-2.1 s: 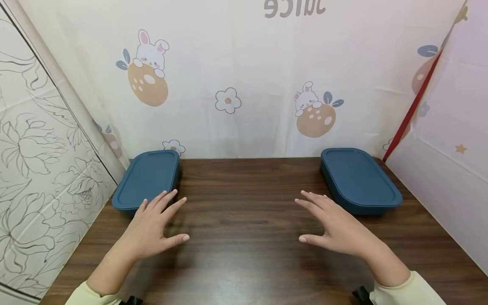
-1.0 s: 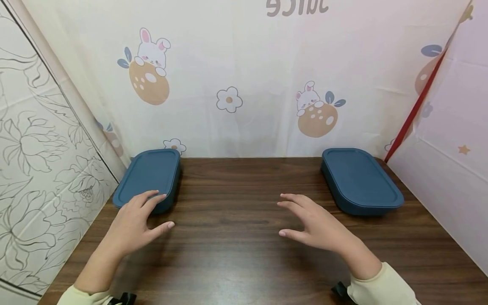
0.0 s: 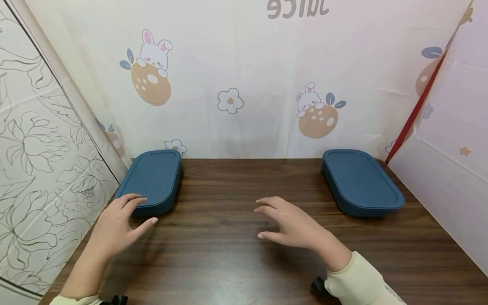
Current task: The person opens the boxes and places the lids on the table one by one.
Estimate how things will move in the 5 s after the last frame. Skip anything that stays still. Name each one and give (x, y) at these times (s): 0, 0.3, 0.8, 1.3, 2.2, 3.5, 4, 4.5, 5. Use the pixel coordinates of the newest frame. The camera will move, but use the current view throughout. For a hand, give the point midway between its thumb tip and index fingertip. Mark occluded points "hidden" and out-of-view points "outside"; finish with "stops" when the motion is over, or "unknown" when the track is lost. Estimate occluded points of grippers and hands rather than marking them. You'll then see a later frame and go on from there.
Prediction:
blue plastic box base: (158, 209) (158, 209) (158, 209) (158, 209) (158, 209) (158, 209) (158, 209) (146, 208) (146, 209)
left hand: (157, 212) (153, 211) (144, 211) (137, 210) (132, 207) (122, 196) (125, 193) stops
right hand: (264, 225) (257, 225) (247, 227) (238, 232) (215, 228) (186, 204) (181, 193) (176, 189) (174, 190)

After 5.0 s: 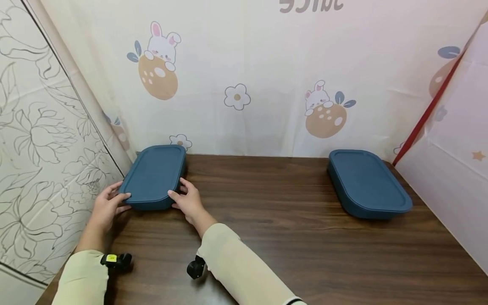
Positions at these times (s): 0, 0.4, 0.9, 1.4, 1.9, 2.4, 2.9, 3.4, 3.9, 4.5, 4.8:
blue plastic box lid: (154, 173) (155, 176) (156, 176) (159, 175) (168, 174) (177, 176) (188, 178) (197, 180) (208, 183) (221, 184) (229, 184)
blue plastic box base: (154, 205) (154, 209) (155, 211) (158, 211) (166, 211) (176, 214) (187, 217) (197, 219) (207, 223) (221, 225) (229, 224)
left hand: (131, 186) (132, 189) (134, 192) (137, 193) (147, 193) (157, 196) (167, 199) (177, 203) (188, 204) (202, 205) (210, 204)
right hand: (179, 186) (180, 189) (184, 190) (189, 189) (199, 190) (209, 192) (220, 196) (231, 197) (242, 202) (256, 204) (264, 204)

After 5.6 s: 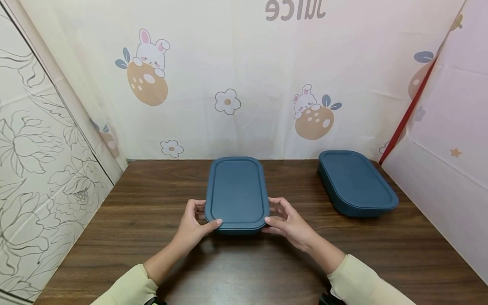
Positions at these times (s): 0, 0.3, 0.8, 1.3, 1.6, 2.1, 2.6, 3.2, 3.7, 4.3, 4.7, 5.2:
blue plastic box lid: (237, 191) (243, 195) (250, 198) stops
blue plastic box base: (239, 232) (245, 236) (253, 240) (253, 242) (253, 241) (252, 240) (257, 240) stops
left hand: (220, 213) (226, 215) (233, 220) (233, 222) (232, 222) (231, 223) (230, 223) (230, 220) (246, 230) (263, 240) stops
right hand: (274, 211) (279, 214) (287, 218) (287, 220) (287, 219) (287, 219) (292, 218) (294, 218) (291, 221) (284, 233) stops

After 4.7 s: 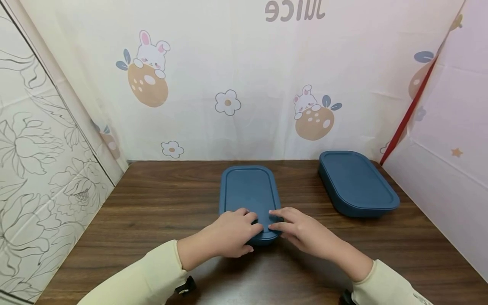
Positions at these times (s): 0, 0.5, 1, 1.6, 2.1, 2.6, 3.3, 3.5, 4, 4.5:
blue plastic box lid: (250, 201) (250, 200) (250, 199) (248, 197) (248, 195) (245, 189) (242, 184) (239, 183) (231, 180) (223, 180)
left hand: (265, 240) (263, 240) (263, 236) (259, 229) (255, 227) (251, 212) (237, 204) (231, 204) (217, 204) (206, 204)
right hand: (284, 235) (285, 234) (286, 231) (285, 225) (286, 220) (296, 217) (299, 219) (300, 221) (300, 216) (296, 214)

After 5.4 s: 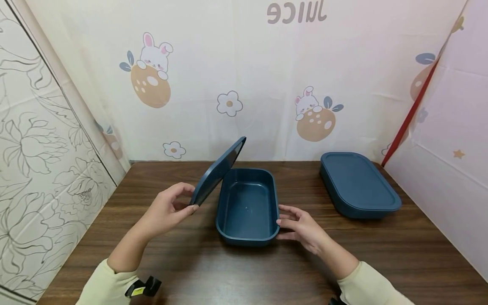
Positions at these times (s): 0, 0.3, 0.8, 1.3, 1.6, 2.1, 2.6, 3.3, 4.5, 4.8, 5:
blue plastic box lid: (218, 173) (215, 174) (205, 173) (199, 177) (196, 177) (191, 180) (187, 181) (181, 182) (163, 182) (159, 182) (157, 182)
blue plastic box base: (248, 208) (248, 208) (248, 208) (248, 208) (248, 208) (248, 208) (250, 207) (249, 206) (237, 204) (233, 203) (229, 201)
left hand: (203, 203) (202, 203) (195, 200) (190, 199) (186, 198) (179, 200) (174, 201) (168, 201) (152, 202) stops
right hand: (286, 214) (286, 213) (285, 214) (285, 214) (284, 214) (284, 214) (284, 216) (285, 214) (273, 209) (268, 208) (263, 206)

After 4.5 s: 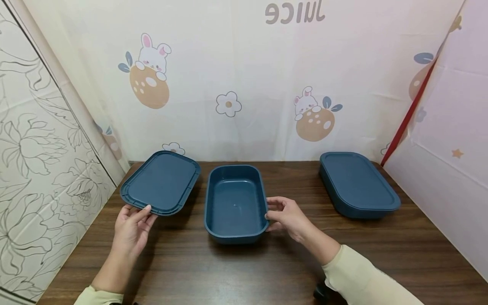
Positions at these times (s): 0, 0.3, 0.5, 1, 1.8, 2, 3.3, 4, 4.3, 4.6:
blue plastic box lid: (162, 182) (158, 183) (156, 182) (151, 183) (146, 183) (145, 183) (150, 185) stops
blue plastic box base: (236, 204) (231, 203) (227, 202) (218, 196) (205, 185) (204, 182) (197, 181) stops
left hand: (151, 203) (149, 202) (149, 200) (144, 199) (142, 199) (141, 198) (137, 206) (136, 213) (144, 211) (153, 212)
right hand: (272, 209) (267, 208) (262, 206) (251, 199) (237, 187) (235, 184) (228, 182) (228, 182) (229, 183) (230, 187)

